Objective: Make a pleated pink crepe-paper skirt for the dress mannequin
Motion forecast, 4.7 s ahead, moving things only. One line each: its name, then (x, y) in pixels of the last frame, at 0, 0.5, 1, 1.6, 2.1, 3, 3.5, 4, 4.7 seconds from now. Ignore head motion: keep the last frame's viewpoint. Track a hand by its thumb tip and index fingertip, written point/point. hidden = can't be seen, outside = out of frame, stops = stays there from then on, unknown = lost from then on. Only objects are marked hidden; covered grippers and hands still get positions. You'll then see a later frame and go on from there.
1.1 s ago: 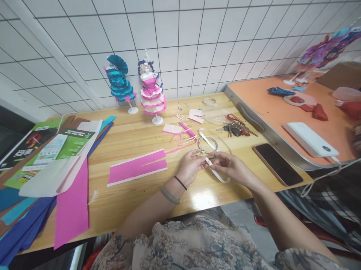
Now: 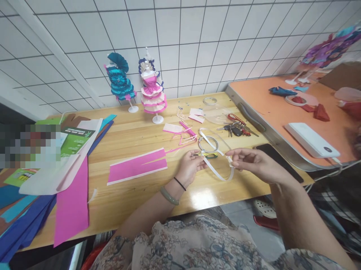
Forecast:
thin roll of double-sided tape: (208, 144) (208, 144) (207, 146) (206, 145) (212, 142) (200, 150) (195, 163) (194, 164) (199, 170)
long white tape backing strip: (223, 179) (225, 181) (222, 179) (221, 178) (196, 164) (172, 178) (146, 195) (111, 191) (62, 209)
left hand: (205, 158)/(200, 153) (208, 159)/(202, 155) (205, 158)/(201, 155) (207, 159)/(200, 151) (197, 165)/(195, 154) (170, 189)/(170, 173) (110, 216)/(113, 202) (2, 221)/(8, 221) (121, 165)/(120, 167)
right hand: (234, 165)/(227, 158) (204, 124)/(204, 127) (202, 144)/(197, 145) (206, 152)/(200, 148) (212, 151)/(206, 145) (201, 161)/(199, 157) (198, 171)/(191, 166) (194, 171)/(190, 167) (199, 178)/(190, 176)

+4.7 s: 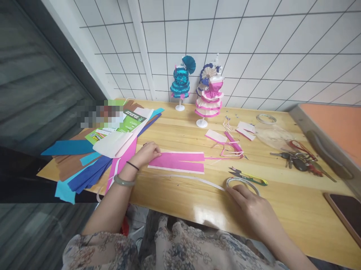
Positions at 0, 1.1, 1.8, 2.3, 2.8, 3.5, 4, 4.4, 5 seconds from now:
thin roll of double-sided tape: (242, 188) (245, 189) (252, 189) (247, 174) (233, 154) (223, 156) stops
long white tape backing strip: (116, 171) (115, 181) (135, 181) (142, 182) (142, 184) (141, 183) (140, 184) (137, 183) (136, 186)
yellow and black thread snips: (249, 177) (249, 177) (249, 177) (249, 177) (247, 177) (245, 177) (221, 200) (214, 192) (210, 189)
left hand: (161, 154)/(159, 155) (166, 181)/(166, 184) (195, 184)/(194, 186) (193, 182)/(193, 186) (196, 181)/(195, 187) (196, 183)/(195, 190) (197, 184)/(196, 190) (196, 182)/(195, 188) (195, 181)/(194, 188)
right hand: (242, 197)/(229, 190) (245, 202)/(232, 193) (248, 205)/(236, 194) (242, 186)/(241, 172) (234, 168)/(228, 156) (252, 186)/(245, 177) (219, 192)/(215, 199) (211, 186)/(205, 190) (205, 182)/(200, 185)

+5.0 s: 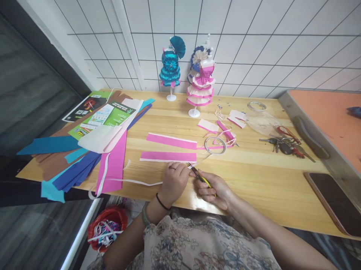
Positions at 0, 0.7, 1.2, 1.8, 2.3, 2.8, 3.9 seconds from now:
long white tape backing strip: (124, 180) (106, 180) (106, 202) (106, 232) stops
yellow and black thread snips: (201, 177) (222, 167) (222, 168) (231, 166) stops
left hand: (188, 171)/(187, 177) (151, 171)/(152, 165) unknown
right hand: (198, 171)/(193, 174) (226, 173)/(224, 166) (229, 171)/(229, 165) (199, 160)/(195, 157) (198, 161)/(196, 160) (194, 161)/(193, 161) (211, 156)/(209, 153)

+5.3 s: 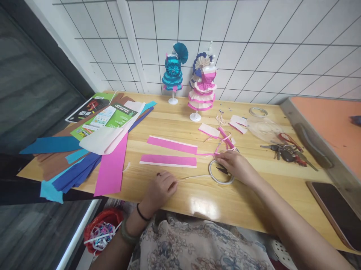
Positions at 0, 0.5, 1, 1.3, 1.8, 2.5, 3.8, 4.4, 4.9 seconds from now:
bunch of thin pink paper scraps: (226, 140) (226, 140) (223, 141) (221, 136) (227, 132) (228, 137) (232, 140) (234, 143) (236, 142)
left hand: (176, 182)/(176, 186) (175, 181)/(175, 185) (174, 181)/(175, 186) (174, 181)/(175, 186) (173, 181)/(175, 185) (173, 180)/(173, 166) (173, 185)/(174, 189) (170, 184)/(169, 175) (170, 186)/(169, 180)
right hand: (218, 159)/(216, 161) (216, 155)/(219, 162) (228, 140)/(228, 146) (217, 152)/(212, 150) (226, 128)/(226, 128) (234, 139)/(233, 141) (239, 144)/(238, 145) (252, 138)/(253, 136) (216, 178)/(210, 171)

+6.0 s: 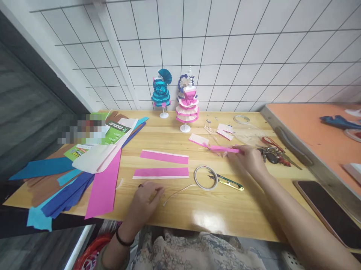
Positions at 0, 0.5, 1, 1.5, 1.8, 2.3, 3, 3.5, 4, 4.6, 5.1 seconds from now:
bunch of thin pink paper scraps: (225, 149) (191, 177) (178, 145) (194, 142) (195, 137) (197, 139) (191, 142) (191, 146) (193, 146) (196, 147) (199, 145)
thin cream paper trimmings: (208, 127) (208, 127) (206, 128) (213, 127) (211, 121) (201, 137) (188, 142) (187, 147) (190, 148) (193, 148) (195, 146)
left hand: (162, 191)/(163, 192) (194, 155)/(199, 160) (181, 135)/(182, 133) (193, 138)/(194, 133) (189, 133)/(191, 130) (198, 136)/(197, 131) (191, 140)/(194, 134) (191, 144)/(196, 138) (194, 145)/(198, 139) (197, 146)/(202, 139) (201, 138)/(205, 135)
right hand: (236, 151)/(231, 149) (197, 175)/(181, 174) (205, 125)/(206, 122) (215, 123)/(214, 118) (214, 112)/(215, 107) (211, 125)/(210, 120) (210, 119)/(210, 118) (205, 123)/(205, 121) (204, 123)/(205, 121) (207, 123)/(206, 121) (207, 128)/(206, 130)

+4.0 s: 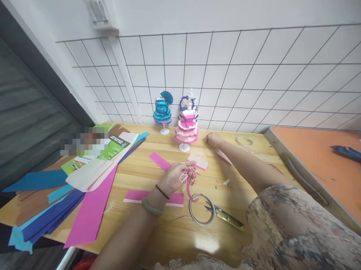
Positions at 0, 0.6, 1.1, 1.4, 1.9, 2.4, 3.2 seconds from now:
bunch of thin pink paper scraps: (189, 175) (191, 176) (194, 174) (200, 176) (193, 183) (202, 179) (185, 183)
left hand: (190, 171)/(196, 164) (193, 174)/(199, 166) (198, 166)/(203, 163) (198, 158)/(200, 159) (200, 165)/(196, 167) (204, 168)/(205, 170) (186, 175)/(185, 168)
right hand: (205, 142)/(206, 140) (208, 143)/(208, 140) (206, 153)/(205, 154) (209, 171)/(200, 168) (229, 182)/(228, 186) (203, 180)/(203, 170) (191, 181)/(189, 186)

